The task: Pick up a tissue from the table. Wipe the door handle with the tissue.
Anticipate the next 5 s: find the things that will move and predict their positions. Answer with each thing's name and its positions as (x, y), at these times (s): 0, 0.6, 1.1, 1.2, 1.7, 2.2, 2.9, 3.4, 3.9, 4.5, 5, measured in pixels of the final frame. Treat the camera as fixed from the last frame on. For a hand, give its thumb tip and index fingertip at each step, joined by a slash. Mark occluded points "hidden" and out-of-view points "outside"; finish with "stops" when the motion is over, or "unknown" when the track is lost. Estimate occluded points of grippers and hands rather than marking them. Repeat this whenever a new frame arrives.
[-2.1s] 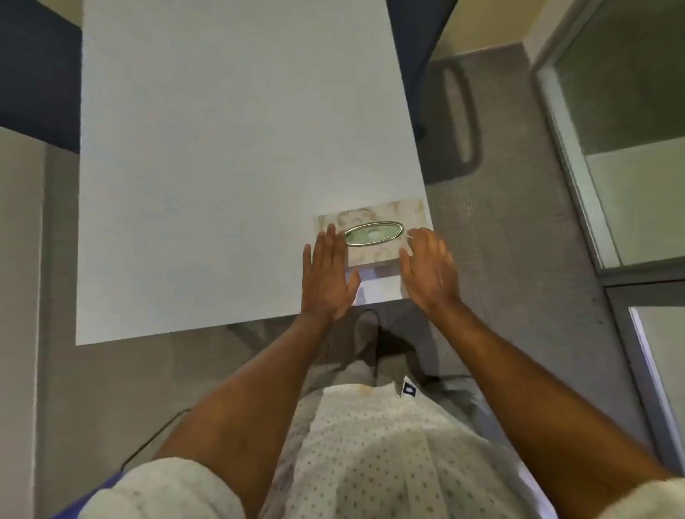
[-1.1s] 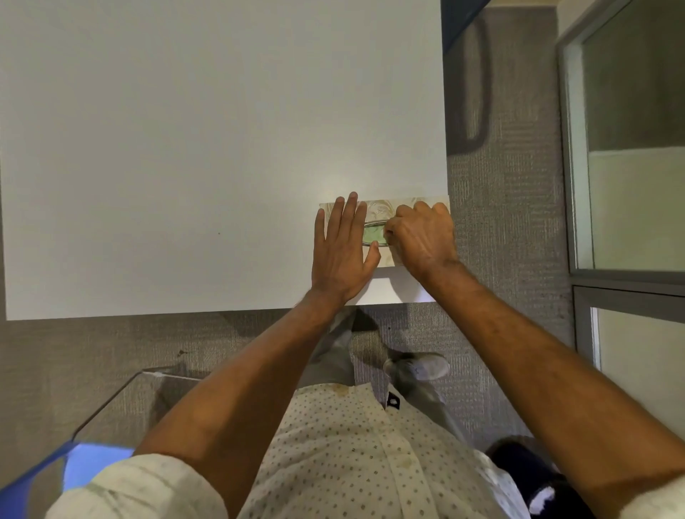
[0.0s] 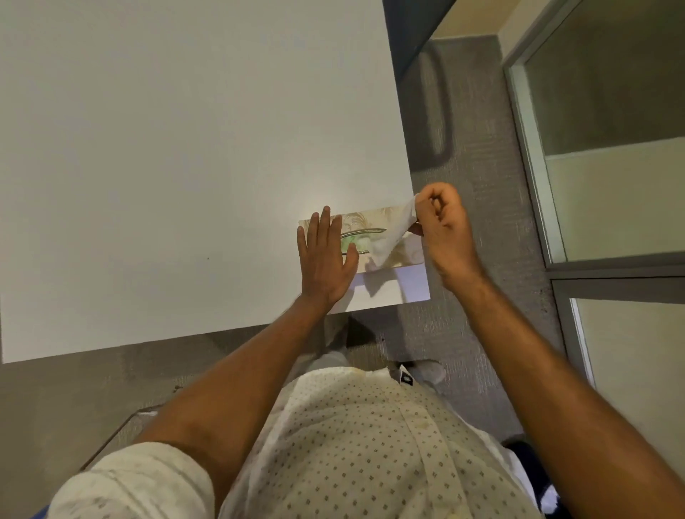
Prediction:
white paper tissue: (392, 234) (609, 255) outside outside outside outside outside outside outside outside outside
left hand: (353, 241)/(340, 219) (623, 234)/(626, 243) outside outside outside outside outside outside outside outside outside
right hand: (421, 199)/(419, 202) (662, 239)/(669, 233) outside outside outside outside outside outside outside outside outside

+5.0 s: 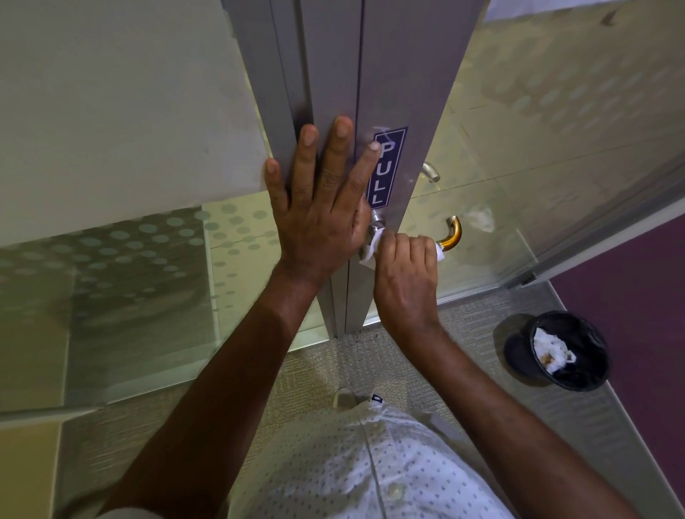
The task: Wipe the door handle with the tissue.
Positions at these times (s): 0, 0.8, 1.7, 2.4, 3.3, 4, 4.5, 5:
white paper tissue: (381, 246) (381, 247) (381, 255) (375, 250) (376, 255) (388, 255) (397, 254) (392, 262)
left hand: (362, 175)/(356, 131) (359, 175)/(359, 130) (357, 174)/(361, 132) (356, 176)/(362, 131) (355, 175)/(363, 134) (351, 174)/(348, 125) (351, 184)/(347, 142) (351, 182)/(344, 143)
right hand: (390, 258)/(390, 241) (391, 251)/(390, 244) (388, 253)/(392, 243) (373, 251)/(395, 252) (377, 253)/(401, 255) (395, 258)/(407, 248) (426, 253)/(413, 250) (407, 257)/(409, 250)

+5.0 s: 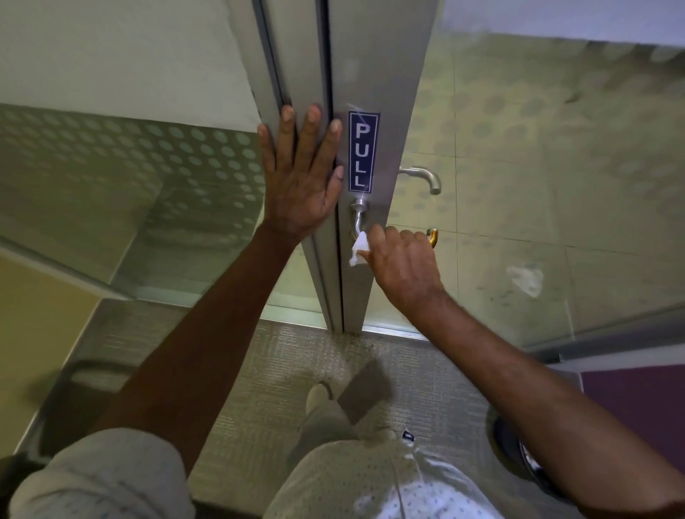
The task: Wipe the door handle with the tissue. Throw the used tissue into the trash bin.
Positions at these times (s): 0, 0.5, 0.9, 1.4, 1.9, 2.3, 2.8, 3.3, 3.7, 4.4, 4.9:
white paper tissue: (362, 247) (364, 249) (393, 244) (392, 251) (393, 250) (411, 237) (395, 259) (408, 257) (412, 237) (417, 249) (507, 312)
left hand: (337, 156)/(321, 110) (339, 157)/(322, 109) (341, 160)/(321, 111) (339, 161)/(321, 113) (339, 161)/(322, 114) (338, 161)/(320, 113) (338, 161)/(321, 112) (339, 161)/(322, 114) (339, 161)/(325, 114) (340, 160)/(327, 117) (456, 240)/(451, 191)
right hand: (375, 247)/(382, 243) (370, 252)/(386, 244) (417, 248)/(405, 236) (402, 246)/(407, 240) (390, 249)/(412, 245) (421, 245)/(413, 237) (397, 245)/(415, 255) (405, 255)/(420, 246) (429, 224)/(418, 234) (440, 240)/(413, 251) (523, 303)/(514, 305)

